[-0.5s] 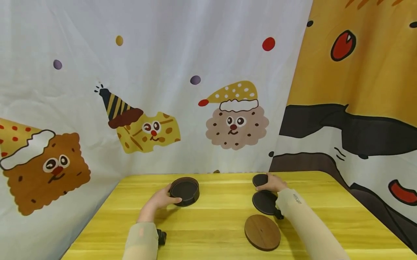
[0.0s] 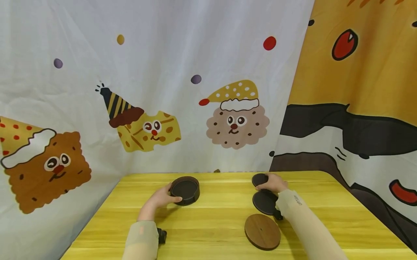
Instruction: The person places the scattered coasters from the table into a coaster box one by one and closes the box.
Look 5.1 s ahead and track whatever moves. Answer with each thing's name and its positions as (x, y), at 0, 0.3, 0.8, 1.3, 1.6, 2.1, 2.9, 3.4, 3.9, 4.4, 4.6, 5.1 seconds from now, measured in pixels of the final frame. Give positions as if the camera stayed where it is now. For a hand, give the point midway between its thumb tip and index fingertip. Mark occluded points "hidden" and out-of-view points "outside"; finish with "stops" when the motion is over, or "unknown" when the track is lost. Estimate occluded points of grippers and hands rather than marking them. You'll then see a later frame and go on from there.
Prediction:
dark round coaster: (263, 181) (264, 178) (265, 170) (255, 164) (245, 162) (232, 157) (212, 163) (199, 173) (190, 178) (183, 183) stops
right hand: (263, 181) (264, 178) (264, 171) (255, 165) (245, 163) (232, 159) (212, 165) (199, 174) (189, 181) (182, 185) stops

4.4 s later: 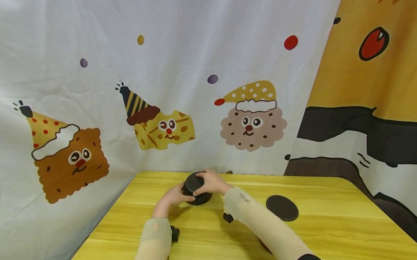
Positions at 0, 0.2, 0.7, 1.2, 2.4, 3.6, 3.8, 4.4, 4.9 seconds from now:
dark round coaster: (282, 208) (282, 208) (282, 208) (282, 208) (282, 208) (282, 209) (283, 209) (281, 200) (275, 186)
right hand: (195, 185) (195, 186) (194, 187) (193, 188) (237, 177) unknown

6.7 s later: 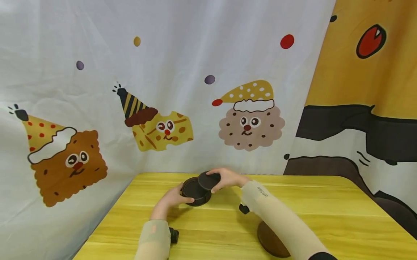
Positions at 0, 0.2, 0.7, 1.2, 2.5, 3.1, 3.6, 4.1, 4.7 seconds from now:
dark round coaster: (210, 181) (204, 183) (196, 186) stops
round wooden lid: (272, 240) (272, 240) (272, 240) (272, 240) (272, 240) (272, 240) (276, 239) (271, 230) (254, 210)
right hand: (209, 183) (204, 185) (196, 188) (193, 189) (245, 212) (267, 240) (272, 242) (267, 233) (251, 213)

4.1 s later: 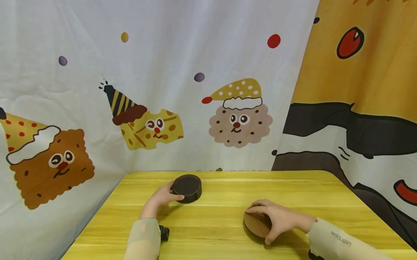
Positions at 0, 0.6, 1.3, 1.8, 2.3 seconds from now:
round wooden lid: (259, 222) (243, 204) (217, 195) (194, 184) (184, 181)
right hand: (256, 226) (241, 207) (215, 198) (192, 187) (182, 184)

